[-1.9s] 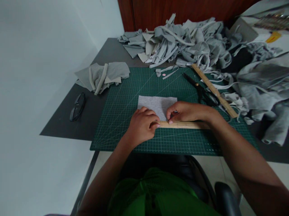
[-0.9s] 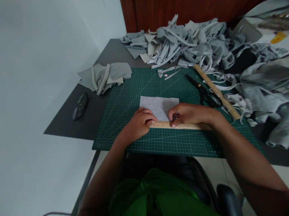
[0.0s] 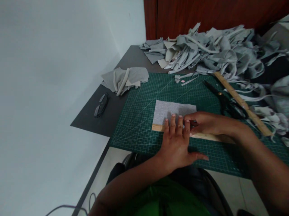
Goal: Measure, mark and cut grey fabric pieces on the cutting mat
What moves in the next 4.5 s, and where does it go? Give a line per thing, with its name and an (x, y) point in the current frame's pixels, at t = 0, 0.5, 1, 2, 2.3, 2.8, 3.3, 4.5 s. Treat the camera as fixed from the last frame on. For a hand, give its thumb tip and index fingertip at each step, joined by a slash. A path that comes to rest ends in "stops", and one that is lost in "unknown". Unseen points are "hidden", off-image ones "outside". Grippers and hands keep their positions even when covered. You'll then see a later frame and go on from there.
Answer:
small blue tailor's chalk: hidden hidden (196, 110) (197, 121) (197, 119) hidden hidden hidden
left hand: (212, 161)/(188, 121) (211, 170)/(188, 123) (210, 162)/(187, 121) (203, 156)/(191, 122) (203, 155)/(190, 122) (208, 163)/(190, 124) (205, 158)/(190, 123) (204, 155)/(190, 123)
right hand: (187, 134)/(187, 133) (189, 124)/(183, 119) (193, 113)/(187, 109) (195, 125)/(194, 124) (193, 121)/(193, 122) (194, 128)/(196, 122) (205, 138)/(206, 129) (207, 136)/(208, 132)

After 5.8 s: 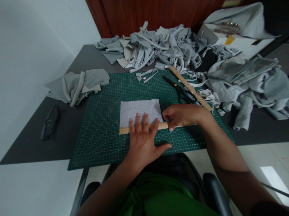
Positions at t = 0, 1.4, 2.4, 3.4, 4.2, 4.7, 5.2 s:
left hand: (170, 145)/(158, 120) (174, 152)/(158, 122) (174, 153)/(157, 123) (170, 145)/(157, 120) (172, 146)/(156, 120) (174, 152)/(156, 122) (174, 152)/(155, 122)

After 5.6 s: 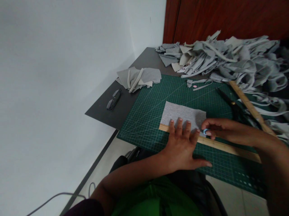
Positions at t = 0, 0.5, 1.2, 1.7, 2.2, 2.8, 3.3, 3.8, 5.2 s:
wooden ruler: (205, 141) (205, 141) (202, 137) (202, 137) (202, 136) (202, 136) (202, 136) hidden (204, 138)
left hand: (214, 170)/(198, 130) (214, 169)/(198, 130) (209, 162)/(198, 128) (208, 160)/(199, 128) stops
right hand: (204, 135)/(202, 133) (205, 131)/(205, 133) (209, 134)/(204, 136) (210, 136)/(203, 135) (208, 133)/(205, 136) (206, 133)/(205, 136) (206, 133)/(206, 136) stops

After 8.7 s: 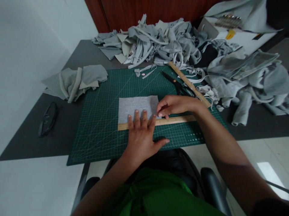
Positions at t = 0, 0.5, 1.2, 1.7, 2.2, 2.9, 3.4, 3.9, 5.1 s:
wooden ruler: (189, 84) (189, 84) (189, 84) (189, 84) (189, 84) (189, 84) (189, 84) (187, 82) (156, 91)
small blue tailor's chalk: (158, 115) (158, 115) (159, 117) (158, 117) (158, 101) hidden hidden hidden hidden
left hand: (167, 140)/(155, 116) (167, 139)/(155, 115) (172, 146)/(155, 117) (172, 148)/(154, 118) (171, 147)/(154, 119) (168, 142)/(154, 116) (165, 141)/(155, 116) unknown
right hand: (158, 119)/(160, 119) (158, 118)/(160, 119) (155, 121)/(159, 120) (154, 121)/(161, 119) (153, 102)/(157, 103) (156, 98)/(155, 100) (169, 85)/(170, 87) (184, 84)/(188, 87) (152, 85)/(159, 95)

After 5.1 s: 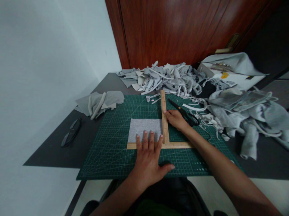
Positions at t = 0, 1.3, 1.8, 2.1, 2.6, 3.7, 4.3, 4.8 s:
left hand: (174, 167)/(162, 136) (175, 164)/(157, 136) (158, 131)/(161, 121) (160, 131)/(162, 114) (162, 137)/(162, 116) (161, 137)/(161, 117) (159, 136)/(163, 121) (162, 137)/(161, 112)
right hand: (162, 110)/(167, 119) (170, 147)/(173, 137) (171, 147)/(172, 138) (172, 147)/(172, 137) (172, 146)/(173, 137) (169, 146)/(171, 137) stops

